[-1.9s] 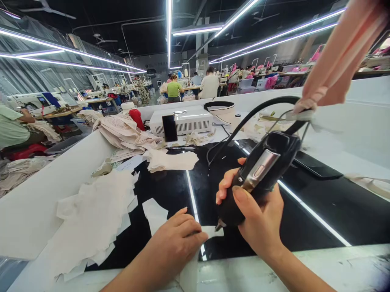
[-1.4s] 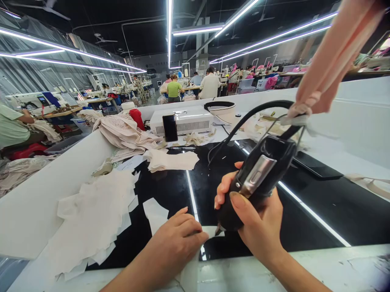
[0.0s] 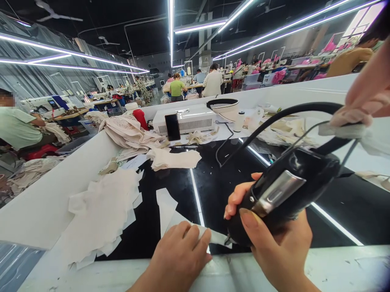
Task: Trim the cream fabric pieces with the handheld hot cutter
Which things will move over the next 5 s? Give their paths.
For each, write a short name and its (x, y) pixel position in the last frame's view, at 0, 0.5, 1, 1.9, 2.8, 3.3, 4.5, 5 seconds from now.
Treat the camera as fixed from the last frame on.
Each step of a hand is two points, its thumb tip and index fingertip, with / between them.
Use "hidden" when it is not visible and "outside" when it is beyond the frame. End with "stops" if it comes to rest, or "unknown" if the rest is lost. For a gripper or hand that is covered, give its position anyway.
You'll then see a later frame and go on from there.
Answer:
black handheld hot cutter: (282, 193) (276, 190) (260, 188) (259, 199) (244, 188) (243, 183) (276, 185) (286, 192)
cream fabric piece: (184, 234) (186, 242) (190, 246) (190, 252) (192, 253) (190, 259) (196, 239) (193, 237)
left hand: (210, 247)/(208, 232) (228, 279)/(214, 243) (232, 286)/(218, 249) (219, 288)/(213, 256) outside/(214, 260) (180, 257)/(196, 254) (220, 247)/(228, 254) (208, 246)/(222, 242)
right hand: (233, 201)/(253, 195) (236, 201)/(248, 198) (223, 197)/(235, 189) (216, 210)/(238, 209) (207, 199)/(223, 191) (210, 197)/(223, 188) (237, 192)/(251, 188) (245, 204)/(254, 198)

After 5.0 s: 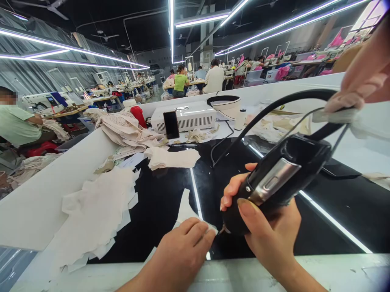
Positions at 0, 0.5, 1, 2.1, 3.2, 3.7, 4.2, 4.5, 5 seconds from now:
black handheld hot cutter: (274, 182) (271, 178) (275, 187) (251, 176) (249, 175) (242, 168) (228, 166) (235, 170) (239, 174)
cream fabric piece: (188, 229) (188, 230) (188, 233) (189, 236) (194, 242) (195, 243) (195, 242) (198, 246) (195, 251)
left hand: (202, 237)/(216, 233) (206, 240)/(217, 233) (207, 246)/(216, 238) (202, 247)/(216, 239) (199, 246)/(200, 234) (200, 249)/(202, 235) (201, 248)/(202, 236) (208, 262)/(205, 237) (191, 224)/(197, 226)
right hand: (235, 194)/(245, 189) (233, 188)/(245, 166) (234, 201)/(246, 176) (219, 185)/(229, 167) (213, 187)/(227, 168) (210, 179)/(223, 161) (200, 175)/(213, 161) (204, 180)/(217, 164) (207, 185)/(220, 166)

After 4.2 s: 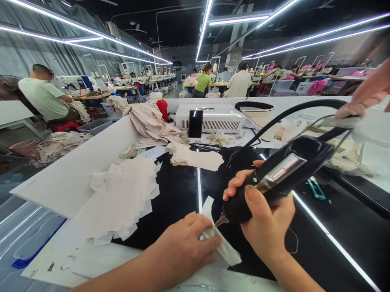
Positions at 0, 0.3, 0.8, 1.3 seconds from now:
black handheld hot cutter: (277, 177) (289, 183) (297, 188) (302, 187)
cream fabric piece: (211, 245) (215, 250) (212, 255) (211, 256)
left hand: (217, 252)/(219, 240) (225, 269)/(223, 243) (210, 226)/(214, 230) (210, 246)/(213, 235)
right hand: (241, 180)/(254, 168) (247, 186)/(260, 171) (253, 192)/(265, 175) (256, 192)/(268, 175)

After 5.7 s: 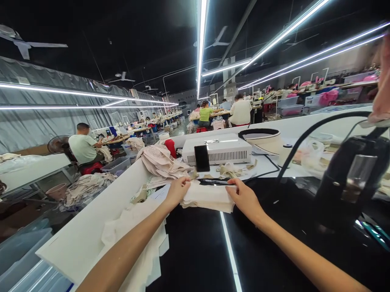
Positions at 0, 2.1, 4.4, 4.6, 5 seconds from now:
cream fabric piece: (134, 235) (200, 265) outside outside outside
left hand: (193, 183)/(189, 179) (192, 263)/(185, 261) outside unknown

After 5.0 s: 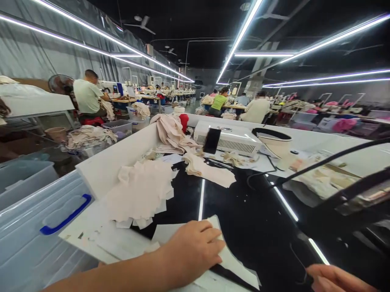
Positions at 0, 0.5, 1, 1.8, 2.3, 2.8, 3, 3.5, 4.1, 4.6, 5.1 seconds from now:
black handheld hot cutter: (347, 207) (338, 194) (315, 199) (314, 197) (315, 199) (314, 202) (313, 202) (313, 202) (313, 201) (302, 201) (303, 202)
cream fabric piece: (204, 251) (202, 262) (201, 261) (200, 261) (199, 260) (198, 260) (198, 259) (198, 258) (196, 258) stops
left hand: (221, 259)/(216, 249) (245, 285)/(243, 274) (248, 265)/(247, 262) (248, 266)/(247, 260) (242, 260)/(245, 262) (243, 263)/(244, 260) (247, 268)/(244, 259) (247, 267)/(244, 260) (247, 269)/(242, 258) (241, 269)/(239, 257) (242, 268)/(240, 257)

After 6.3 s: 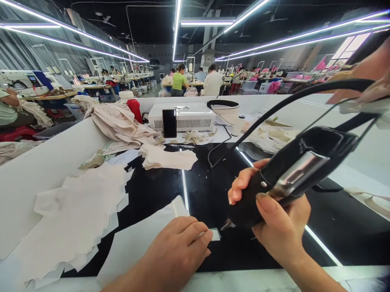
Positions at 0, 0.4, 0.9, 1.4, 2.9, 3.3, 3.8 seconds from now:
black handheld hot cutter: (291, 174) (294, 190) (299, 190) (296, 186) (293, 184) (277, 182) (284, 183)
cream fabric piece: (155, 242) (155, 241) (156, 242) (153, 244) (157, 241) (160, 251) (156, 248)
left hand: (212, 246)/(214, 236) (218, 250)/(217, 237) (217, 252)/(216, 240) (210, 254)/(212, 245) (203, 250)/(208, 243) (211, 259)/(215, 253) (206, 255)/(210, 250)
right hand: (254, 190)/(256, 169) (258, 210)/(256, 181) (259, 208)/(257, 180) (260, 202)/(260, 178) (254, 196)/(254, 176) (239, 199)/(243, 176) (245, 195)/(249, 176)

